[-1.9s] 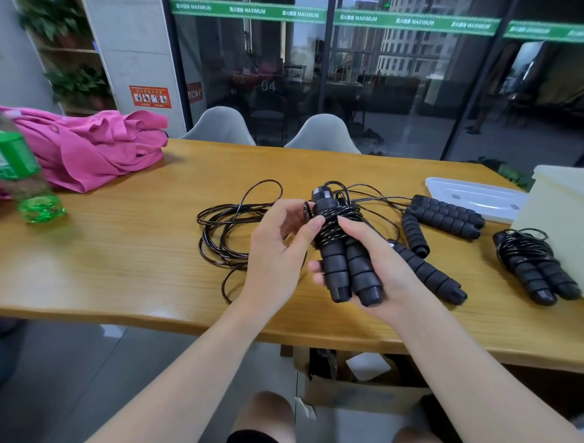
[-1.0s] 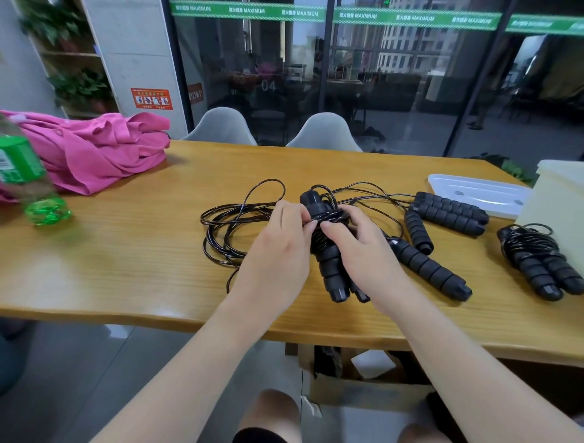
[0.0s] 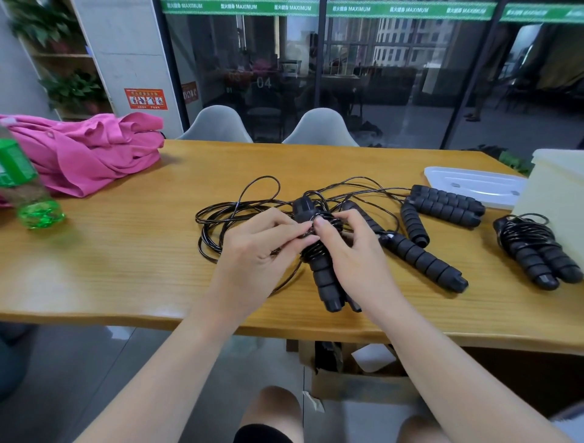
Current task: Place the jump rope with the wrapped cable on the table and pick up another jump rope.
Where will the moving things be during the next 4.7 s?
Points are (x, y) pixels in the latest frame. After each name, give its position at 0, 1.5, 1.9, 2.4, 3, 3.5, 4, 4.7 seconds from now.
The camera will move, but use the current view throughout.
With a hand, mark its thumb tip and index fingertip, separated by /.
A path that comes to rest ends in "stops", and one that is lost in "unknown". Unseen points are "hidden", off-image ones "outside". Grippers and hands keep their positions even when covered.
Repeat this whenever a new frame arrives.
black jump rope with foam handles: (318, 251) (306, 258) (318, 249) (329, 236) (341, 241) (344, 241) (340, 241) (340, 252)
left hand: (305, 232)/(307, 218) (297, 228)/(298, 238) (304, 240)/(304, 244) (315, 222)/(313, 225) (328, 239)/(331, 235) (331, 246)/(327, 236) (319, 245)/(321, 240) (320, 239)/(315, 244)
right hand: (319, 216)/(322, 220) (304, 242)/(320, 205) (306, 248)/(320, 206) (319, 233)/(329, 209) (332, 241)/(333, 221) (333, 243)/(333, 221) (326, 251)/(328, 228) (333, 259)/(331, 228)

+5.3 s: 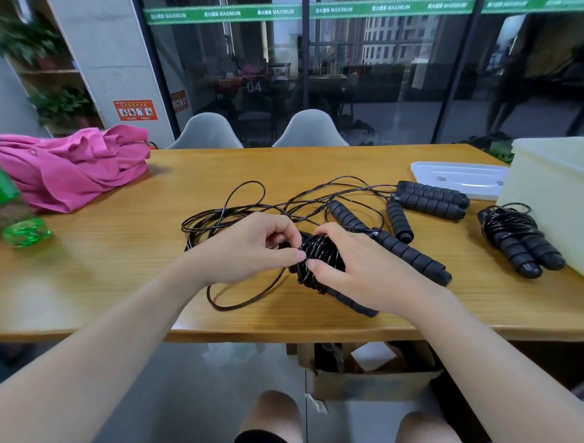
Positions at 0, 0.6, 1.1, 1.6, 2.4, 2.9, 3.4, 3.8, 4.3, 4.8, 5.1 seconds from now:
black jump rope with foam handles: (320, 258) (328, 258) (327, 251) (332, 255) (334, 247) (337, 252) (334, 256) (341, 255) (336, 257) (337, 258) (343, 245)
left hand: (309, 254)/(300, 255) (308, 260)/(300, 256) (306, 246)/(297, 247) (310, 260)/(310, 256) (303, 245)/(314, 244) (312, 249)/(316, 252) (312, 264)/(313, 271) (320, 267)/(317, 268) (318, 273)/(317, 277) (323, 275)/(318, 280) (322, 261)/(316, 265)
right hand: (308, 261)/(311, 238) (311, 263)/(316, 235) (308, 258)/(327, 240) (316, 255)/(330, 239) (321, 245)/(331, 228) (323, 254)/(333, 231) (321, 264)/(330, 233) (323, 259)/(332, 227) (319, 266)/(337, 249) (320, 266)/(330, 240) (327, 247)/(340, 247)

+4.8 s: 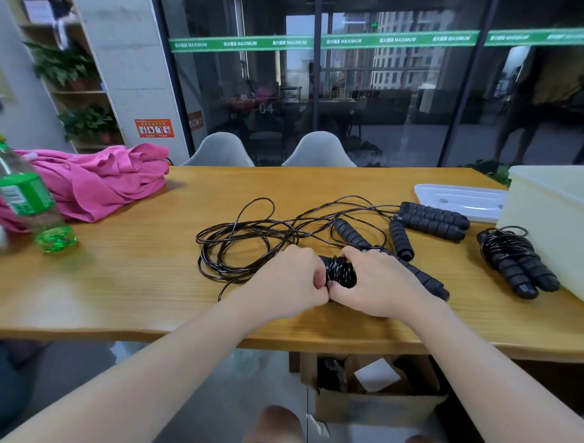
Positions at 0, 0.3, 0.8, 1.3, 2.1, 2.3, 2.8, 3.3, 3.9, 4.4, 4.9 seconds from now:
black jump rope with foam handles: (340, 271) (346, 260) (342, 243) (347, 266) (352, 254) (349, 260) (385, 252) (465, 241) (461, 237) (412, 237) (394, 244)
left hand: (326, 287)/(321, 292) (325, 274)/(320, 277) (323, 243)/(319, 252) (328, 277)/(316, 276) (325, 237)/(330, 247) (320, 232)/(325, 243) (368, 218)/(366, 231) (455, 223)/(445, 231) (432, 200)/(429, 210) (377, 207)/(380, 217) (364, 231)/(356, 235)
right hand: (324, 279)/(334, 255) (330, 261)/(343, 262) (329, 240)/(344, 245) (331, 268)/(344, 264) (337, 241)/(353, 257) (338, 240)/(348, 254) (380, 215)/(388, 236) (460, 222)/(471, 240) (462, 215)/(474, 231) (414, 219)/(417, 234) (385, 231)/(396, 242)

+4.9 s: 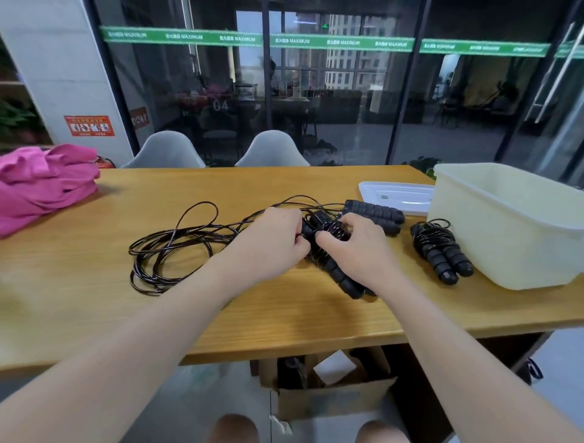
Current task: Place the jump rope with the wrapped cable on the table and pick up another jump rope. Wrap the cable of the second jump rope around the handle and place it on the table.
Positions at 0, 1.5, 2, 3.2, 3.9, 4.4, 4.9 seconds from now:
black jump rope with foam handles: (330, 243) (427, 237) (425, 233) (410, 245) (425, 256) stops
black jump rope with foam handles: (187, 251) (187, 251) (187, 251) (187, 251) (309, 248) (318, 220) (294, 213)
left hand: (300, 232)/(293, 237) (405, 214)/(403, 221) (399, 234)/(403, 241) (357, 226)/(366, 222) (294, 251)/(295, 234) (267, 189)/(268, 199) (223, 183)/(225, 195)
right hand: (320, 231)/(333, 241) (422, 242)/(430, 234) (437, 253)/(431, 208) (395, 241)/(406, 208) (312, 257)/(332, 249) (318, 231)/(334, 230) (291, 215)/(301, 209)

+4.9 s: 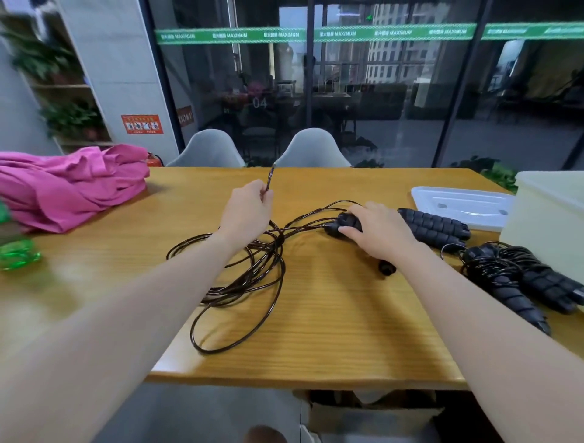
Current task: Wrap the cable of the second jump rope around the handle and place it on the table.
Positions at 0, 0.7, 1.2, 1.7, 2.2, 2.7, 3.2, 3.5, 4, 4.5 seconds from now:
black jump rope with foam handles: (347, 227) (343, 167) (330, 141) (264, 164) (288, 196) (298, 228) (302, 225) (328, 201) (327, 181) (316, 182)
left hand: (269, 188)/(270, 201) (326, 183)/(329, 152) (261, 87)/(255, 112) (221, 164)/(209, 156) (242, 148)/(226, 171) (265, 142)/(255, 171) (260, 132)/(258, 167) (257, 123)/(252, 165) (293, 209)/(283, 244) (255, 219)/(232, 251)
right hand: (339, 226)/(350, 219) (343, 186)/(348, 164) (334, 178)/(325, 120) (260, 191)/(281, 189) (282, 217)/(281, 206) (276, 249)/(276, 236) (288, 239)/(270, 234) (311, 235)/(291, 216) (305, 200)/(277, 185) (299, 211)/(296, 194)

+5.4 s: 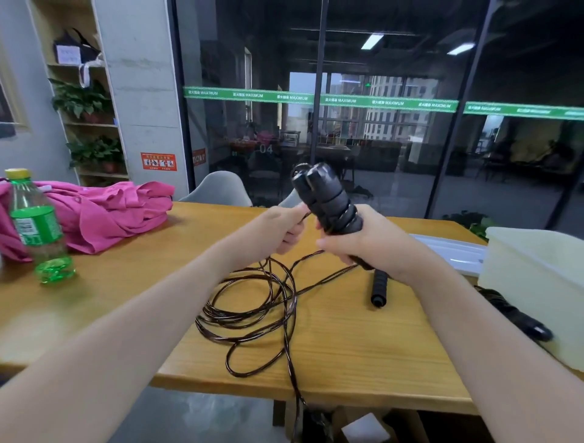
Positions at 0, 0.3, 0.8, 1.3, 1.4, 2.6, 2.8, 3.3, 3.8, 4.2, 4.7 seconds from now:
black jump rope with foam handles: (336, 210) (354, 203) (310, 270) (352, 194) (368, 184) (354, 211) (328, 253) (342, 235) (356, 187) (305, 251) (293, 243)
left hand: (310, 212)/(296, 236) (311, 234)/(296, 258) (323, 221)/(301, 237) (289, 200)/(279, 234) (305, 223)/(288, 256) (321, 228)/(306, 246) (332, 236)/(310, 240) (322, 190)/(304, 224) (323, 201)/(305, 226) (326, 227)/(293, 225) (298, 220)/(293, 235)
right hand: (317, 246)/(317, 238) (350, 227)/(353, 223) (321, 276)/(322, 273) (345, 213)/(346, 206) (360, 204)/(366, 202) (357, 229)/(363, 218) (342, 261)/(336, 246) (332, 250)/(326, 221) (359, 208)/(371, 168) (325, 255)/(295, 226) (306, 276)/(289, 257)

